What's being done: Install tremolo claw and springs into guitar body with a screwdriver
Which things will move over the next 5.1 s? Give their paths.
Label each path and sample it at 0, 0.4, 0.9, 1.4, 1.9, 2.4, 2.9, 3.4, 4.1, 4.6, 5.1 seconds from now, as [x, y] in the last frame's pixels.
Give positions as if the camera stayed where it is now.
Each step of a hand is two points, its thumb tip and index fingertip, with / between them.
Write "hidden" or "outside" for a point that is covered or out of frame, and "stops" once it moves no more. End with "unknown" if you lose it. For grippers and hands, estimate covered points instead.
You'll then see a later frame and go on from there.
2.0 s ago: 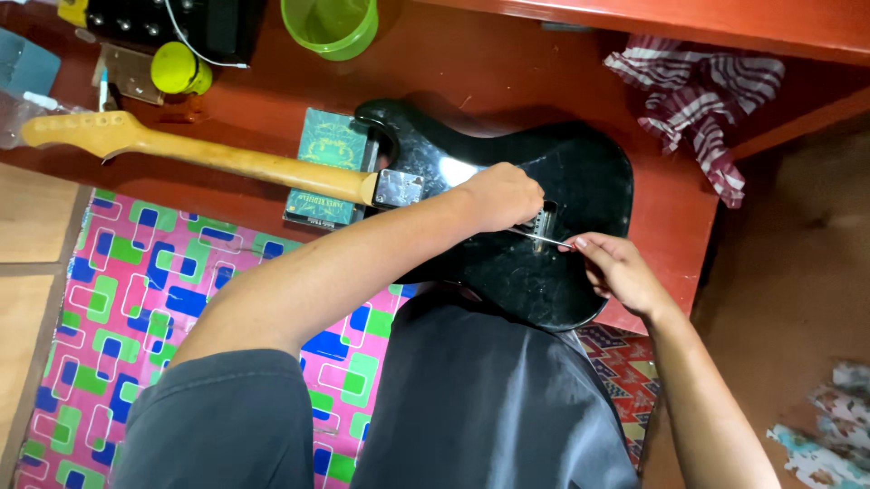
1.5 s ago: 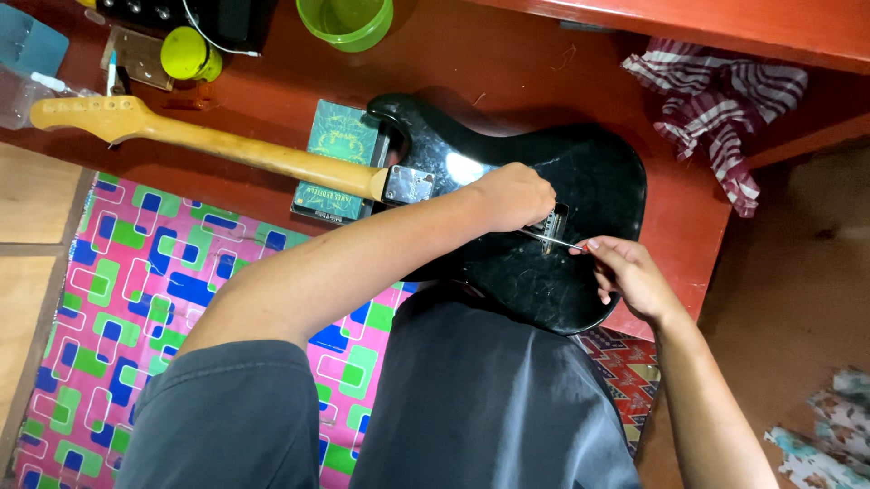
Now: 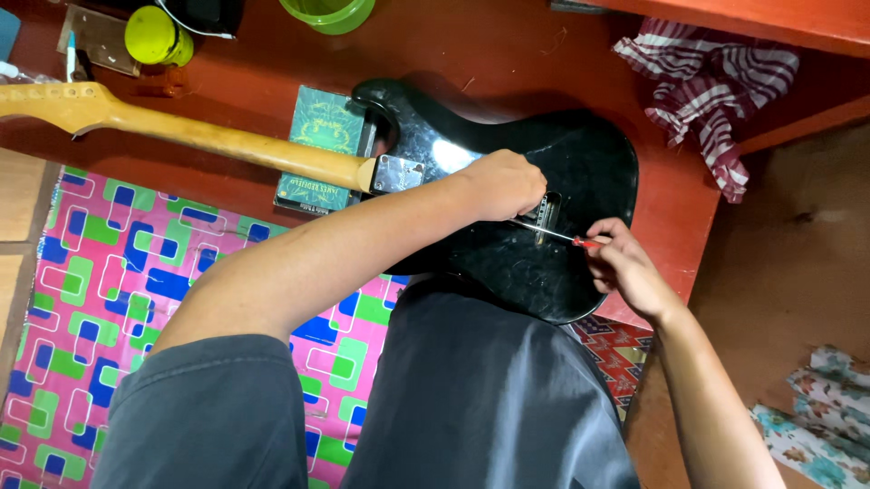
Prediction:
red-handled screwdriver: [563, 238] [562, 234] [564, 230] [560, 234] [650, 247] [621, 209] [594, 234] [563, 234] [555, 199] [562, 201] [561, 203]
left hand: [511, 204]/[511, 210] [508, 208]/[512, 208] [511, 208]/[516, 209] [509, 210]/[511, 209] [519, 236]/[519, 226] [506, 216]/[514, 221] [500, 221]/[508, 220] [512, 233]/[517, 202] [503, 230]/[508, 238] [501, 227]/[512, 223] [504, 226]/[512, 224]
right hand: [592, 248]/[586, 231] [594, 234]/[582, 248] [590, 229]/[582, 247] [574, 243]/[570, 251] [677, 261]/[652, 281] [647, 218]/[623, 239] [595, 261]/[569, 265] [568, 260]/[555, 254] [584, 197]/[572, 209] [594, 198]/[586, 214] [583, 208]/[582, 205]

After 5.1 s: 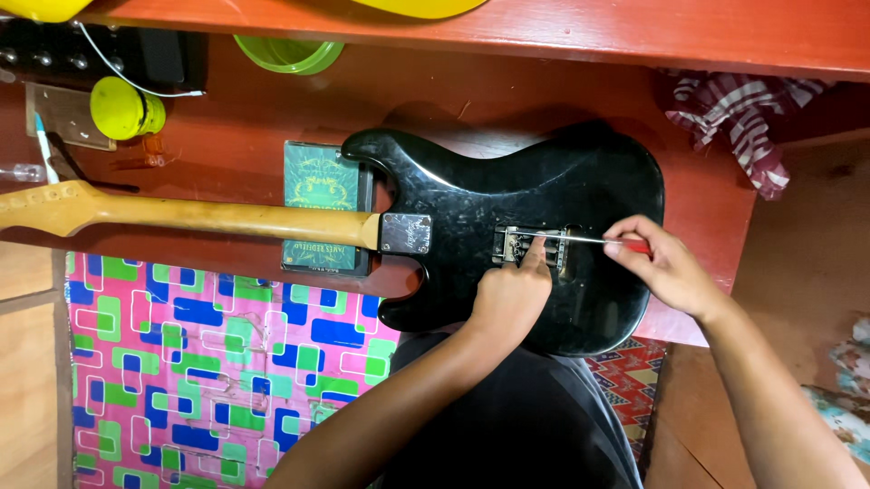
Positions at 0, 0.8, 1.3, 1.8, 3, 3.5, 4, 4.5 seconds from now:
red-handled screwdriver: [585, 240] [597, 296] [582, 276] [584, 276] [583, 263] [637, 269] [646, 257] [646, 256]
left hand: [526, 269]/[534, 265] [537, 248]/[530, 255] [545, 247]/[527, 250] [549, 250]/[532, 250] [535, 249]/[533, 246] [520, 247]/[522, 268] [537, 255]/[523, 276] [550, 251]/[541, 266]
right hand: [610, 247]/[608, 240] [626, 309]/[604, 299] [608, 284]/[590, 276] [611, 285]/[592, 279] [604, 273]/[600, 271] [671, 277]/[655, 297] [674, 275]/[654, 292] [676, 276]/[650, 282]

